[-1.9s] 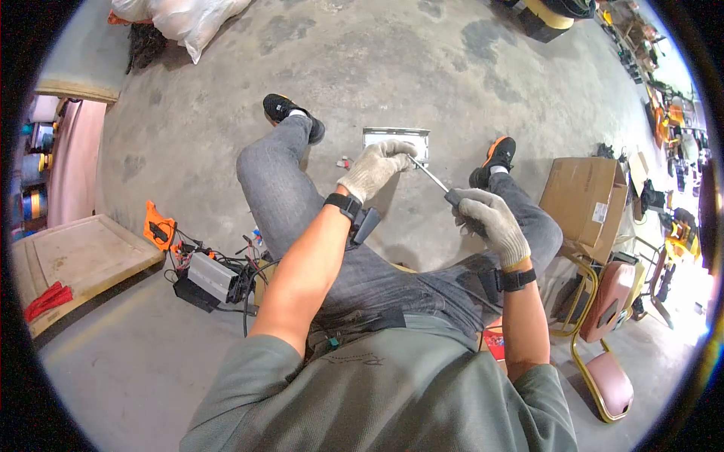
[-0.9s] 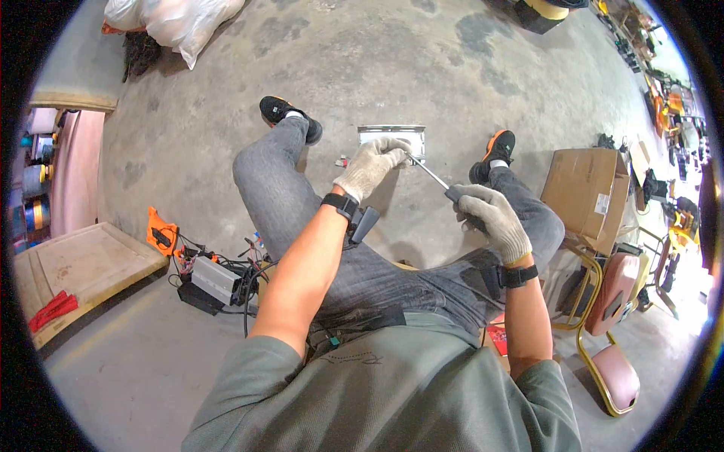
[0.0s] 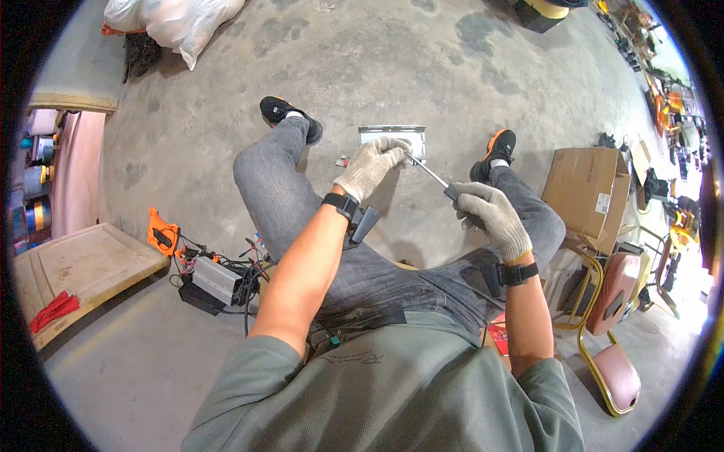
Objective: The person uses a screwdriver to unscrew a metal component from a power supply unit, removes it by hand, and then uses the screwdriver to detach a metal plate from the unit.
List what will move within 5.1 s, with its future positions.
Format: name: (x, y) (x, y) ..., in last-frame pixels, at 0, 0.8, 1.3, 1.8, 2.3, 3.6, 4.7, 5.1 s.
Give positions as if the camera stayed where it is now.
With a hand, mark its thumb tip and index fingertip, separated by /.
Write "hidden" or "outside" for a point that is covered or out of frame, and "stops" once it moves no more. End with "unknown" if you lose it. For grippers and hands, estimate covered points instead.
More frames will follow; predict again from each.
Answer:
screwdriver with red and black handle: (450, 190) (457, 181) (464, 166) (479, 150) (462, 136) (438, 127) stops
right hand: (464, 198)/(453, 191) (468, 194)/(470, 166) (485, 170)/(495, 153) (501, 160)/(509, 143) (480, 152)/(482, 126) (452, 134)/(440, 111) (450, 131)/(449, 106) (450, 130)/(449, 106)

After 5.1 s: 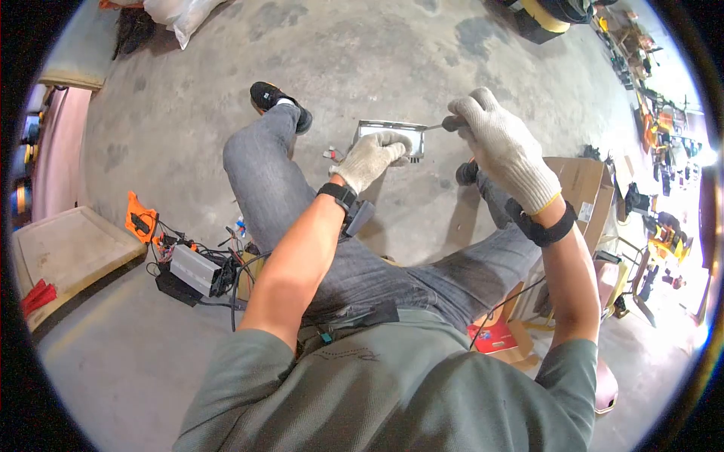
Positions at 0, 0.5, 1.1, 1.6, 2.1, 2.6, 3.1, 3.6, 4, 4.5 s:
right hand: (457, 130)/(458, 107) (466, 123)/(472, 112) (471, 126)/(472, 111) (469, 131)/(472, 113) (470, 126)/(470, 111) (465, 126)/(466, 111) (458, 128)/(460, 113) (454, 126)/(464, 119) (463, 104)/(469, 98) (457, 118)/(470, 112)

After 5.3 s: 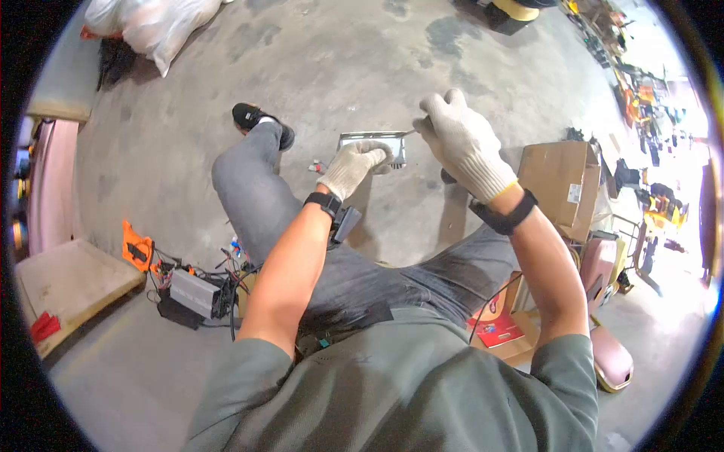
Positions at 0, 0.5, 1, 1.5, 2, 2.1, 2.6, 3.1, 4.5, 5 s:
screwdriver with red and black handle: (415, 130) (424, 112) hidden hidden hidden (429, 133) (425, 128) (425, 131) (413, 137) (458, 128)
right hand: (421, 124)/(430, 112) (433, 118)/(436, 111) (423, 109)/(431, 99) (429, 132)/(433, 107) (439, 118)/(444, 105) (430, 136)/(435, 119) (430, 135)/(426, 113) (431, 138)/(430, 113) (429, 134)/(425, 115) (478, 123)/(478, 111)

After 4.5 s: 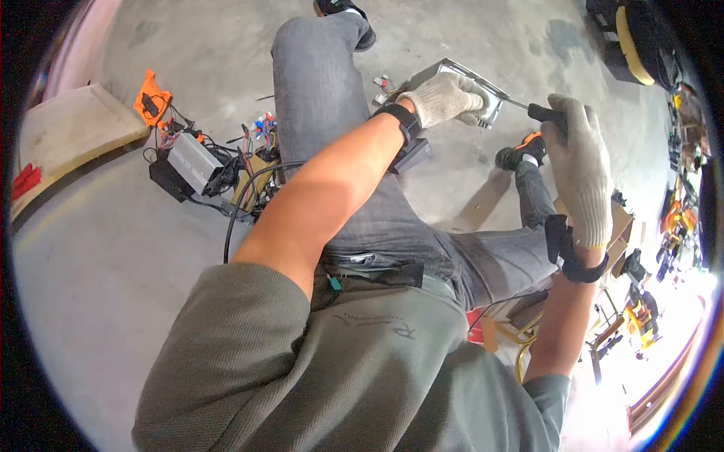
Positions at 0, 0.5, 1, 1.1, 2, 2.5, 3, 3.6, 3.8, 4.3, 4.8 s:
screwdriver with red and black handle: (536, 112) (570, 132) (509, 156) (506, 160) (499, 158) (558, 165) (543, 155) (541, 151) stops
silver metal power supply unit: (464, 93) (469, 94) (480, 97) (481, 96) (491, 100) (483, 93) (474, 94) stops
left hand: (482, 103)/(488, 103) (483, 104)/(489, 109) (481, 98)/(485, 99) (480, 96)/(484, 100) (482, 86)/(481, 101) (489, 93)/(490, 100) (480, 102)/(489, 104) (483, 109)/(491, 107) stops
right hand: (555, 120)/(559, 100) (593, 143)/(594, 131) (517, 158)/(514, 156) (511, 162)/(508, 161) (507, 160)/(504, 160) (573, 182)/(572, 171) (568, 173)/(563, 162) (570, 166)/(563, 158) stops

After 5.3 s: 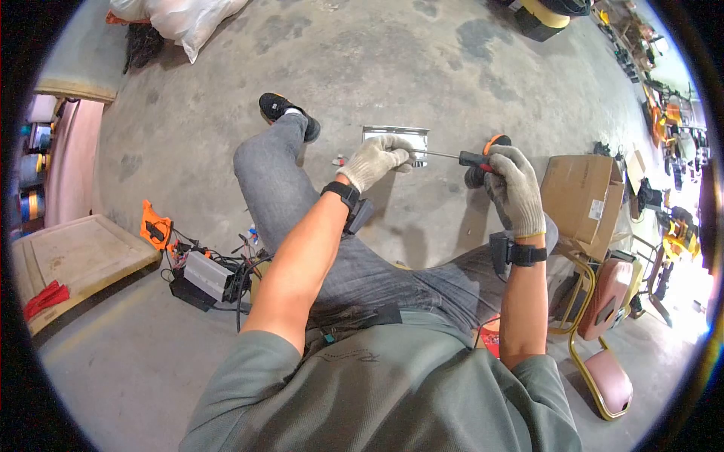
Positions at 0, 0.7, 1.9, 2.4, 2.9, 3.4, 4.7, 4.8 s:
screwdriver with red and black handle: (467, 158) (455, 155) (464, 161) (456, 160) (452, 156) (452, 155) (445, 155) (456, 148)
right hand: (498, 156)/(491, 150) (478, 169)/(480, 143) (485, 170)/(489, 147) (475, 174)/(473, 150) (460, 167)/(465, 142) (463, 156)/(471, 131) (452, 150)/(462, 136) (469, 137)/(482, 123)

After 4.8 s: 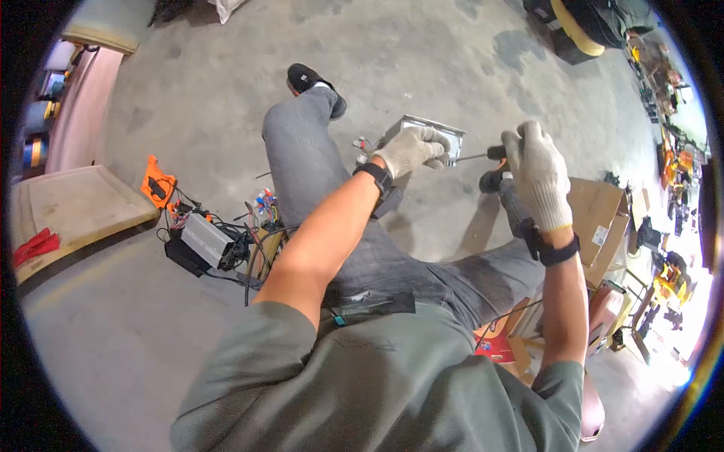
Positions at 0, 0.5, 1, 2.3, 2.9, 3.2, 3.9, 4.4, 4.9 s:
screwdriver with red and black handle: (494, 153) (492, 157) (492, 154) (491, 156) (476, 168) (490, 156) (479, 166) (481, 164) (483, 162)
right hand: (508, 144)/(522, 134) (506, 152)/(519, 134) (505, 153)/(515, 135) (506, 147)/(519, 138) (476, 188)/(481, 162) (499, 156)/(514, 138) (483, 184)/(482, 157) (487, 178)/(491, 153) (492, 176)/(498, 149)

